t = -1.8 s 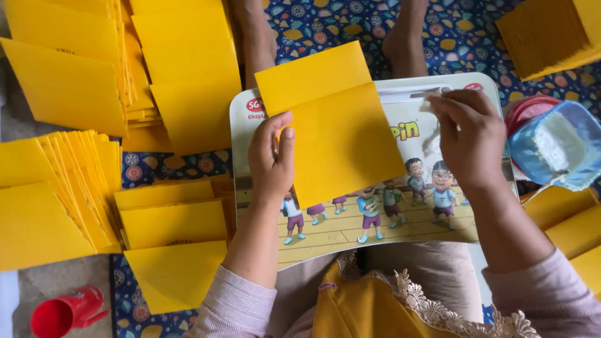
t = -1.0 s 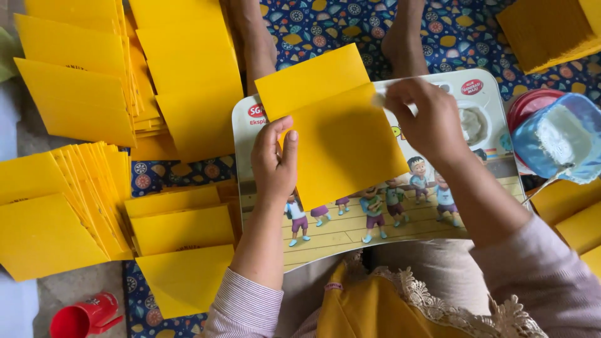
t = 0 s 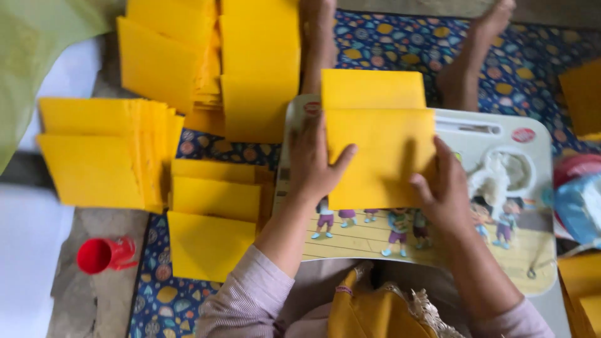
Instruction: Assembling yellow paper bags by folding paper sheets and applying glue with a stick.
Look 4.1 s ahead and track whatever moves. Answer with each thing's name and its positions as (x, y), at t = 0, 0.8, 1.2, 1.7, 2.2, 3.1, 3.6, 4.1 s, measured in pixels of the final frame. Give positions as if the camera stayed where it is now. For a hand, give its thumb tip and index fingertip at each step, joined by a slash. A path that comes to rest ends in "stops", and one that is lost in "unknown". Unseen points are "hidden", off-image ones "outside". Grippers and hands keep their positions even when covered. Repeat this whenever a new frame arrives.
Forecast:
yellow paper bag: (377, 141) (229, 239) (196, 230) (221, 208) (222, 208) hidden hidden hidden
yellow paper bag: (590, 302) (590, 302) (590, 302) (590, 302) (590, 302) (590, 302) (590, 302) outside
left hand: (358, 146)/(325, 111) (209, 258)/(164, 241) (234, 229)/(197, 206) (254, 208)/(228, 184) (235, 202)/(214, 186) unknown
right hand: (410, 179)/(440, 138) (370, 288)/(341, 234) (293, 293)/(279, 253) (302, 275)/(287, 251) (338, 283)/(323, 249) outside/(539, 321) (571, 331)/(567, 313) outside

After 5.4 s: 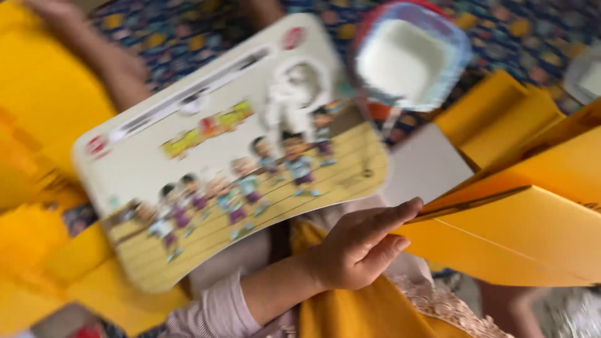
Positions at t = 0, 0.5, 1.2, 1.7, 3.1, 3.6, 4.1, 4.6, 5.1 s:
yellow paper bag: (516, 216) (217, 150) (200, 157) (207, 161) (227, 156) (224, 165) (221, 173) (224, 172) (227, 167)
left hand: (403, 246)/(417, 209) (211, 216)/(168, 195) (184, 239)/(171, 213) (180, 225)/(182, 202) (231, 213)/(180, 190) (224, 218)/(180, 196) (191, 226)/(154, 214) (173, 234)/(126, 217) (229, 195)/(196, 165)
right hand: (525, 257)/(497, 209) (300, 154)/(298, 112) (304, 171)/(291, 126) (266, 181)/(262, 144) (276, 211)/(275, 203) (276, 210)/(274, 204) (279, 201)/(266, 173) (275, 204)/(257, 167) (260, 217)/(253, 177)

